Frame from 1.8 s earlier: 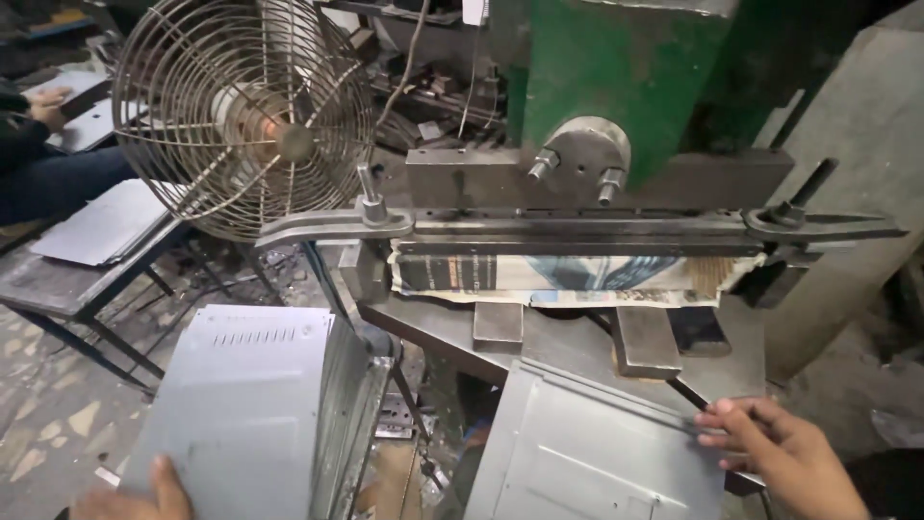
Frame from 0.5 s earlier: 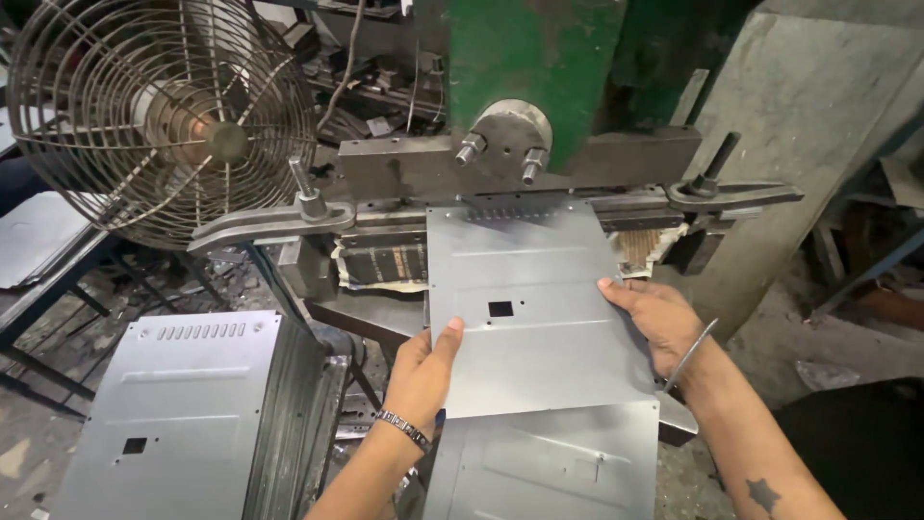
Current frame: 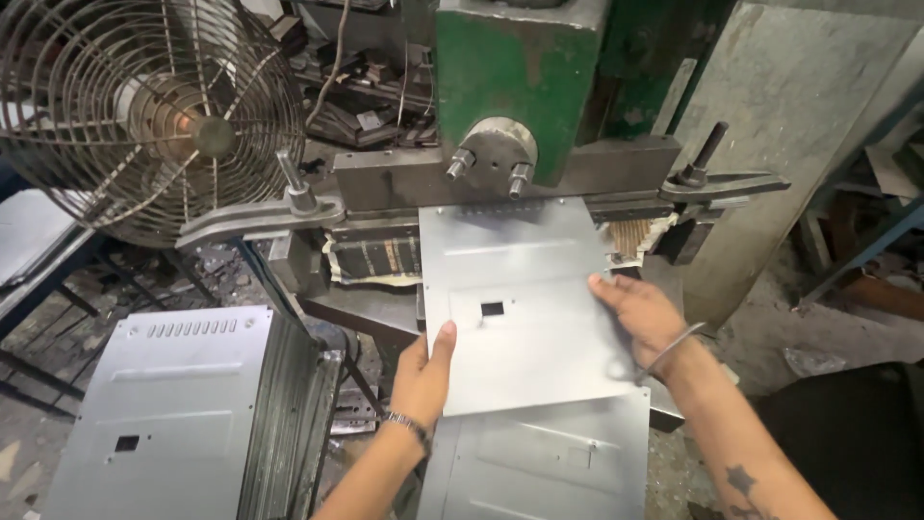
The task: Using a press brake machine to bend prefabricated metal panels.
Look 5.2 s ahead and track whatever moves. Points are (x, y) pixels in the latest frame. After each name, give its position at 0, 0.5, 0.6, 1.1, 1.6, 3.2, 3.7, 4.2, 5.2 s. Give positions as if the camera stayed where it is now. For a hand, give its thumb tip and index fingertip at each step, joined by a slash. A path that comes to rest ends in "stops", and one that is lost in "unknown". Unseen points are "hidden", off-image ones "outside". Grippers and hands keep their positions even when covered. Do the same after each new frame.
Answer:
grey vented metal panel: (523, 300) (500, 408) (475, 412) (523, 309) (532, 303) (528, 461) stops
grey vented metal panel: (166, 419) (166, 419) (166, 419) (166, 419) (166, 419) hidden (144, 420) (130, 501) (179, 442)
left hand: (448, 328)/(461, 332) (440, 371)/(415, 367) (431, 348)/(419, 321) (441, 277)/(447, 286) (453, 260)/(454, 280) unknown
right hand: (598, 284)/(593, 290) (502, 366)/(503, 324) (504, 356)/(516, 347) (603, 279)/(596, 287) (604, 275)/(597, 281) (610, 395)/(600, 397) (561, 401)/(558, 406) (552, 405)/(550, 412) (502, 407)/(493, 421)

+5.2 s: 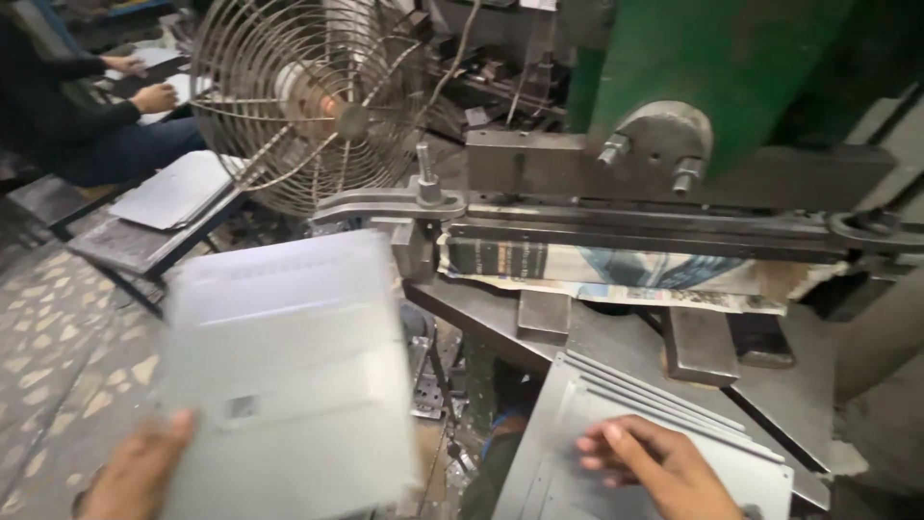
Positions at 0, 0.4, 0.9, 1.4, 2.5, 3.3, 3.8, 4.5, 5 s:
grey vented metal panel: (289, 387) (635, 347) (665, 324) (664, 324) (676, 411) (655, 323) (656, 321) (654, 332) (649, 481)
left hand: (183, 443)/(185, 428) (536, 329)/(548, 319) (566, 306)/(558, 309) (569, 309)/(562, 306) (592, 442)/(583, 389) (566, 275)/(551, 277) (565, 273)/(557, 271) (568, 285)/(565, 285) (323, 417)/(326, 392)
right hand: (612, 425)/(595, 436) (710, 341)/(696, 338) (734, 309)/(718, 313) (730, 309)/(715, 318) (620, 355)/(598, 259) (726, 272)/(709, 281) (722, 271)/(711, 282) (731, 278)/(715, 292) (773, 396)/(747, 407)

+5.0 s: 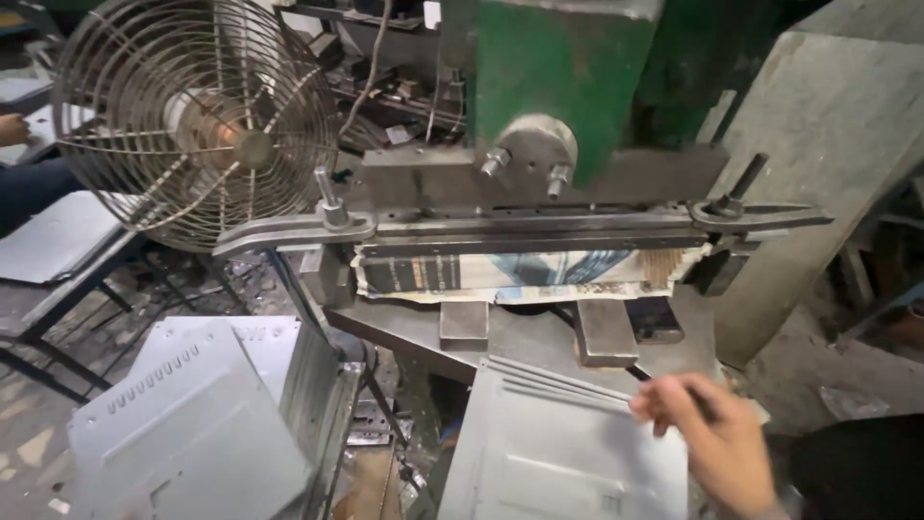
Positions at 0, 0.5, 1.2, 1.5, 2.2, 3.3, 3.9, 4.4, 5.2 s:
grey vented metal panel: (191, 445) (234, 437) (562, 324) (563, 326) (554, 397) (562, 327) (566, 331) (551, 396) (562, 491)
grey vented metal panel: (270, 350) (270, 350) (270, 350) (270, 350) (270, 350) (270, 350) (270, 350) (270, 350) (412, 348)
left hand: (244, 470)/(248, 443) (237, 490)/(245, 476) (485, 316)/(496, 328) (484, 316)/(497, 325) (507, 446)/(506, 403) (488, 294)/(494, 298) (489, 296)/(497, 301) (455, 381)/(450, 365) unknown
right hand: (663, 379)/(646, 392) (602, 421)/(571, 419) (623, 307)/(618, 321) (625, 307)/(619, 319) (545, 373)/(541, 294) (609, 281)/(602, 298) (607, 283)/(600, 295) (633, 355)/(638, 358) (576, 409)/(570, 411)

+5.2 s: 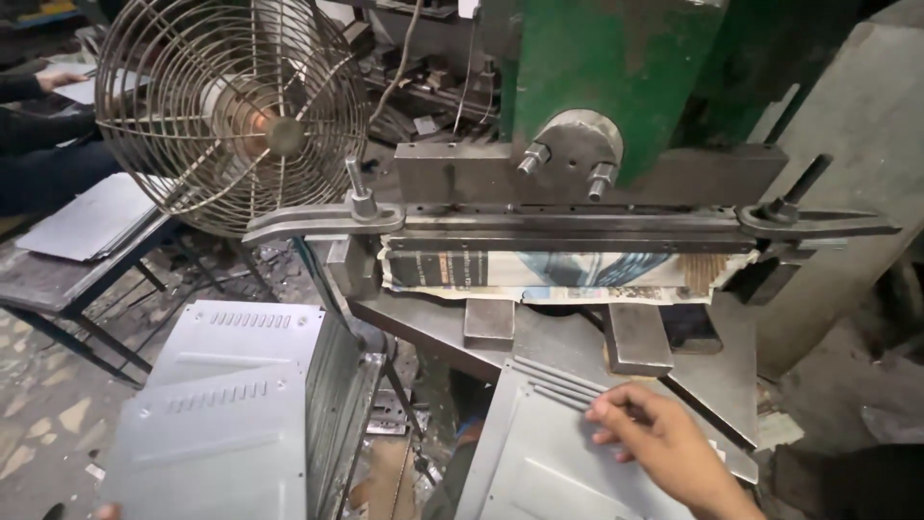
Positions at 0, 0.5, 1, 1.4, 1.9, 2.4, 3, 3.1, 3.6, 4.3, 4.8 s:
grey vented metal panel: (415, 378) (563, 349) (600, 339) (602, 336) (613, 463) (598, 375) (612, 328) (612, 328) (615, 329) (592, 497) (592, 497)
grey vented metal panel: (231, 350) (231, 350) (231, 350) (231, 350) (231, 350) (231, 350) (231, 350) (231, 350) (231, 350) (231, 350) (204, 472)
right hand: (605, 411)/(598, 412) (628, 329)/(606, 339) (659, 309)/(650, 323) (655, 310)/(652, 320) (572, 401)/(562, 307) (652, 340)/(639, 350) (669, 300)/(660, 311) (670, 299)/(658, 312) (680, 300)/(666, 306) (767, 420)/(743, 430) (635, 409)/(623, 418)

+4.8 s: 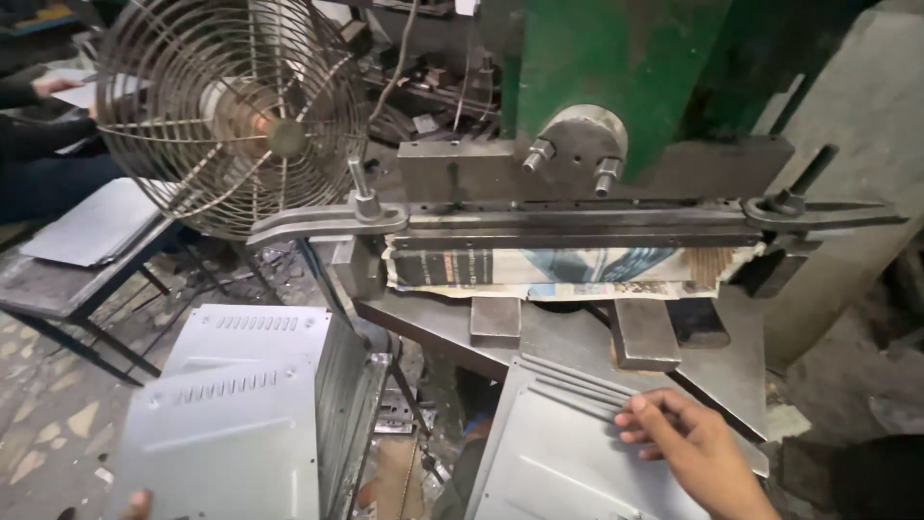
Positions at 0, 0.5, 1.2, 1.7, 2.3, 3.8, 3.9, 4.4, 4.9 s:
grey vented metal panel: (214, 477) (554, 349) (598, 321) (602, 399) (586, 334) (597, 357) (606, 401) (593, 463) (593, 463)
grey vented metal panel: (245, 344) (245, 344) (245, 344) (245, 344) (245, 344) (245, 344) (245, 344) (232, 439) (190, 469)
left hand: (72, 475)/(78, 477) (467, 333)/(484, 336) (513, 304)/(524, 315) (554, 465)/(548, 419) (502, 287)/(503, 281) (518, 318)/(514, 315) (493, 349)/(495, 345) (196, 473)/(156, 490) outside
right hand: (642, 401)/(630, 411) (643, 330)/(631, 340) (669, 289)/(660, 299) (583, 376)/(562, 285) (644, 281)/(639, 296) (667, 308)/(659, 318) (686, 351)/(682, 357) (704, 361)/(683, 368) (551, 467)/(552, 443)

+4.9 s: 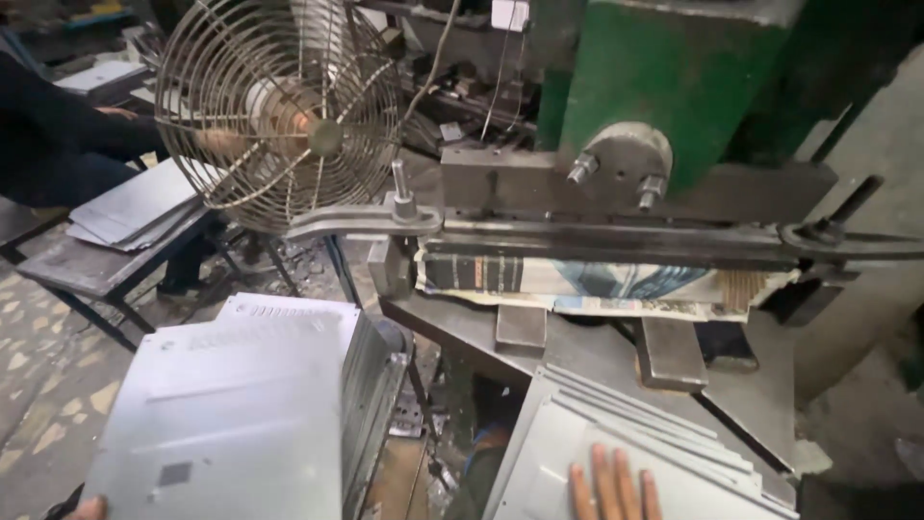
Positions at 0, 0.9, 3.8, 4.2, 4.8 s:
grey vented metal panel: (224, 441) (230, 424) hidden (622, 440) (666, 342)
grey vented metal panel: hidden (321, 395) (261, 394) (266, 387) (266, 387)
left hand: (149, 481)/(85, 484) (183, 473)/(167, 478) (294, 388)/(274, 355) (312, 378)/(287, 348) (566, 308)/(574, 305)
right hand: (580, 486)/(585, 461) (520, 473)/(563, 421) unknown

